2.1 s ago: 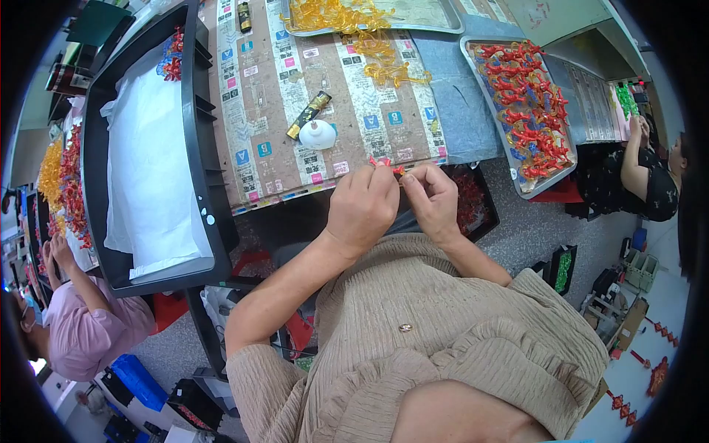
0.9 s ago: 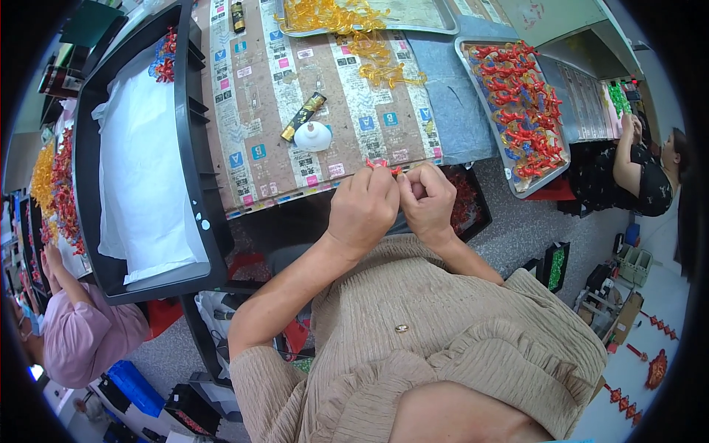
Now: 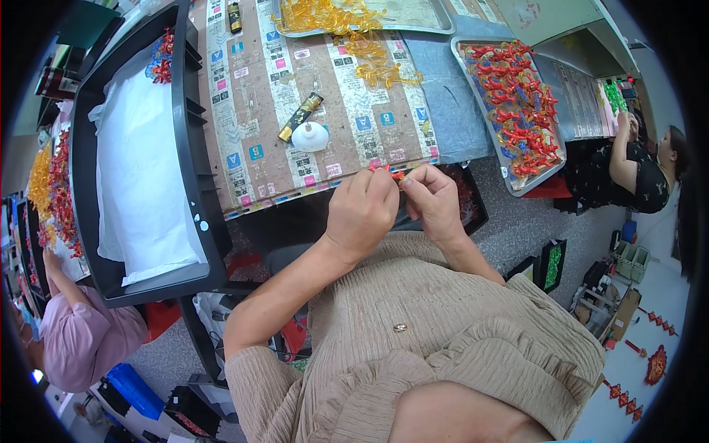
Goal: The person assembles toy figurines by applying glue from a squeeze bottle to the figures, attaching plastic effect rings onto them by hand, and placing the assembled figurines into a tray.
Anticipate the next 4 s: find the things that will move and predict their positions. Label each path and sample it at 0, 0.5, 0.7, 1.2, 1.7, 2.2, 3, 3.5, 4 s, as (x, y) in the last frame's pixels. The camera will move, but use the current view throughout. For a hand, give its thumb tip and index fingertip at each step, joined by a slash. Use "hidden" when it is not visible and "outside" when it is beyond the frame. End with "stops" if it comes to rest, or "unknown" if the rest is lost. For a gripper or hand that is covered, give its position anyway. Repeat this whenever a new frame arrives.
red figurine with blue base and yellow ring: (394, 175) (404, 174) (405, 175) (401, 177) (398, 176) (421, 191) (426, 200) (424, 199) (415, 202)
left hand: (388, 195)/(386, 189) (397, 195)/(394, 194) (396, 194)/(394, 195) (395, 197)/(393, 193) (395, 192)/(394, 178) (409, 212)/(419, 188) (411, 219)/(425, 199) (412, 220)/(423, 198) (404, 219)/(410, 195)
right hand: (403, 180)/(403, 188) (412, 178)/(421, 187) (410, 181)/(421, 189) (409, 183)/(416, 190) (411, 181)/(405, 182) (435, 199)/(395, 187) unknown

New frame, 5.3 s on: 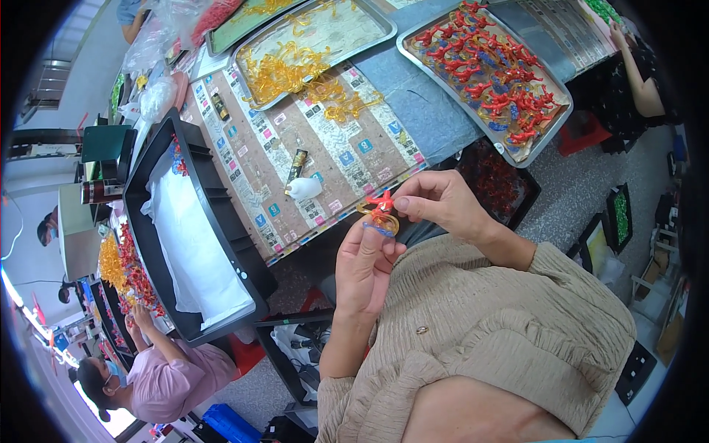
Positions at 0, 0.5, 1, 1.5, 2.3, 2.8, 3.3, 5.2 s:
red figurine with blue base and yellow ring: (382, 212) (484, 101) hidden hidden hidden hidden hidden hidden
bunch of red and blue figurines: (178, 158) (178, 158) (178, 158) (178, 158) (189, 143) (185, 146) (217, 238) (219, 262)
left hand: (369, 231)/(381, 211) (381, 241)/(374, 209) (250, 294)/(245, 273) (187, 198)/(176, 184) (207, 153)/(188, 135) (198, 149)/(185, 139) (228, 243)/(220, 227) (335, 251)/(318, 226)
right hand: (399, 204)/(395, 204) (499, 117)/(500, 113) (546, 86)/(550, 74) (502, 107)/(499, 94) (450, 131)/(444, 123) unknown

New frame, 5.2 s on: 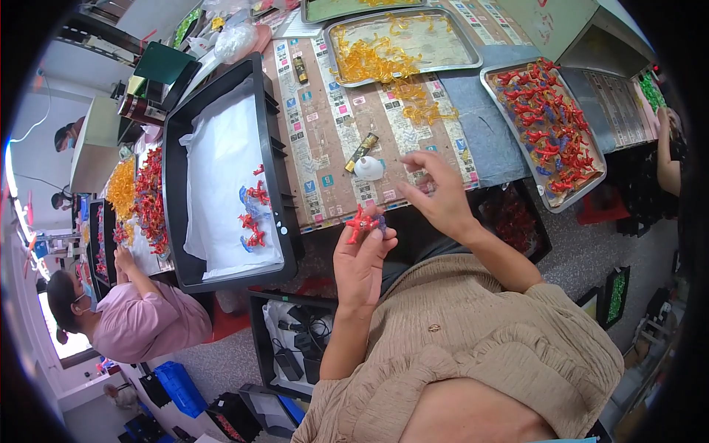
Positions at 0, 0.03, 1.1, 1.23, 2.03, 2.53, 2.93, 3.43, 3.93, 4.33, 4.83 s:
red figurine with blue base: (363, 223) (363, 222) (370, 219) (375, 221) (370, 225) (371, 225) (370, 226) (375, 223) (379, 224) stops
white glue squeeze bottle: (369, 168) (369, 168) (458, 212) (456, 217) (447, 220) (446, 220) (446, 220) (445, 222) (439, 224) (446, 222) (440, 225)
left hand: (382, 233)/(371, 206) (381, 234)/(368, 206) (373, 226)/(374, 206) (381, 229)/(377, 210) (395, 239)/(375, 217) (396, 239)/(375, 218) (394, 240)/(371, 217) (396, 237)/(381, 218) (400, 241)/(386, 221) (396, 239)/(376, 222) (395, 241)/(376, 222)
right hand: (405, 190)/(408, 169) (400, 184)/(404, 160) (453, 222)/(458, 194) (449, 232)/(455, 200) (439, 241)/(448, 206) (437, 240)/(447, 205) (437, 239)/(446, 207) (436, 243)/(446, 206) (432, 244)/(441, 208) (435, 242)/(447, 208) (431, 242)/(442, 209)

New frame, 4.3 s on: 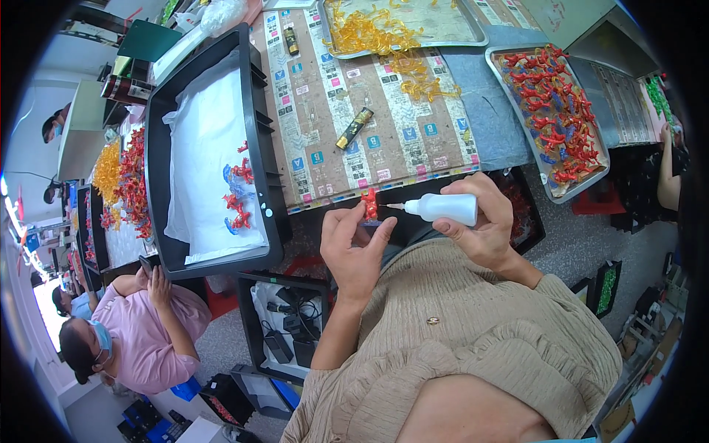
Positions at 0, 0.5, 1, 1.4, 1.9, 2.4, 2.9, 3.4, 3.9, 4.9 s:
red figurine with blue base: (371, 207) (374, 208) (373, 207) (355, 210) (358, 209) (373, 211) (378, 211) (378, 210) (383, 212) (410, 221)
white glue squeeze bottle: (445, 208) (439, 211) (443, 203) (405, 143) (395, 135) stops
translucent yellow effect ring: hidden hidden hidden hidden hidden (451, 99) (442, 142) (436, 143) (429, 171) (409, 229)
left hand: (389, 223)/(367, 204) (387, 225)/(368, 204) (387, 224)/(367, 203) (366, 226)/(354, 206) (365, 229)/(355, 203) (376, 231)/(370, 206) (383, 231)/(374, 206) (382, 232)/(374, 206) (385, 237)/(382, 205) (422, 250)/(412, 220)
right hand: (433, 229)/(447, 192) (427, 229)/(440, 193) (429, 219)/(443, 189) (397, 160)/(400, 132) (420, 136)/(420, 110) (458, 103)/(463, 96) (459, 134)/(454, 127) (455, 156)/(451, 147) (447, 191)/(442, 175) (435, 237)/(431, 227)

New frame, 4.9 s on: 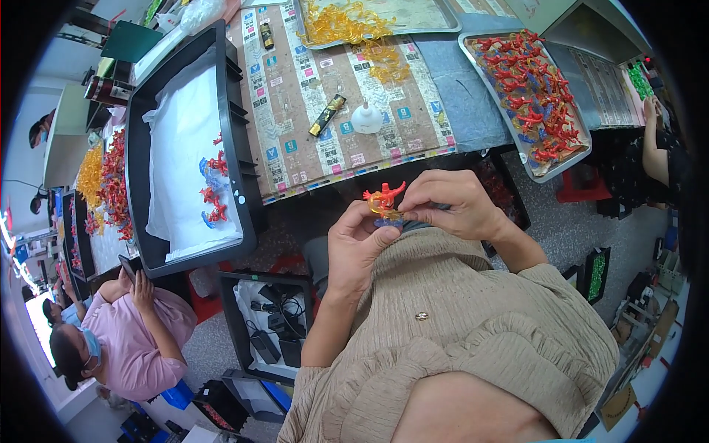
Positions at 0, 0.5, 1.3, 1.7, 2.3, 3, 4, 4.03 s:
red figurine with blue base: (385, 203) (389, 203) (397, 211) (398, 213) (403, 217) (403, 218) (404, 198) (404, 198)
translucent yellow effect ring: (384, 210) (381, 211) (387, 223) (389, 225) (393, 229) (392, 228) (413, 205) (413, 205)
left hand: (400, 232)/(388, 202) (406, 231)/(394, 203) (415, 240)/(402, 215) (417, 239)/(403, 216) (421, 243)/(408, 220) (412, 234)/(406, 220) (401, 218)/(398, 217) (401, 217)/(397, 216)
right hand: (412, 218)/(407, 206) (412, 219)/(406, 208) (417, 230)/(416, 219) (417, 231)/(417, 221) (423, 234)/(423, 225) (420, 234)/(417, 226) (414, 208)/(418, 208) (415, 206)/(419, 207)

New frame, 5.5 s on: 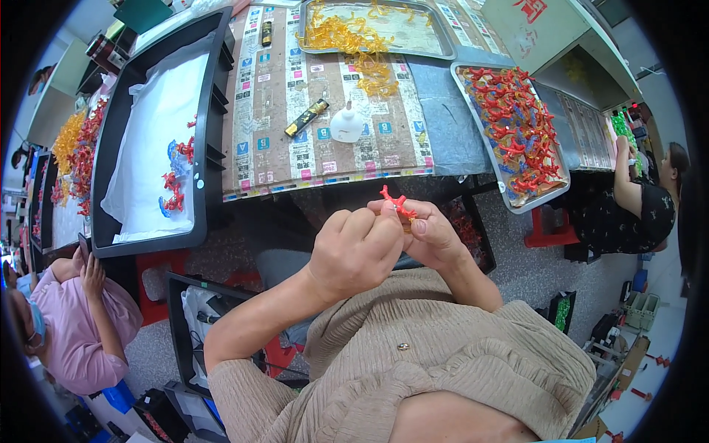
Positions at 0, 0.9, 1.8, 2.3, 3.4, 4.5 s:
red figurine with blue base: (399, 208) (402, 206) (378, 200) (513, 150) hidden hidden
translucent yellow effect ring: (407, 220) (407, 218) (366, 202) (506, 147) hidden hidden
red figurine with blue base: hidden hidden hidden hidden (174, 182) (288, 233)
left hand: (385, 228)/(393, 212) (389, 226)/(396, 207) (377, 211)/(378, 203) (359, 232)/(359, 202) (170, 208)/(170, 193) (301, 257)/(292, 219)
right hand: (418, 223)/(372, 204) (420, 220)/(376, 203) (398, 206)/(393, 192) (517, 167)/(523, 160) (503, 177)/(502, 164) (351, 145)/(359, 115)

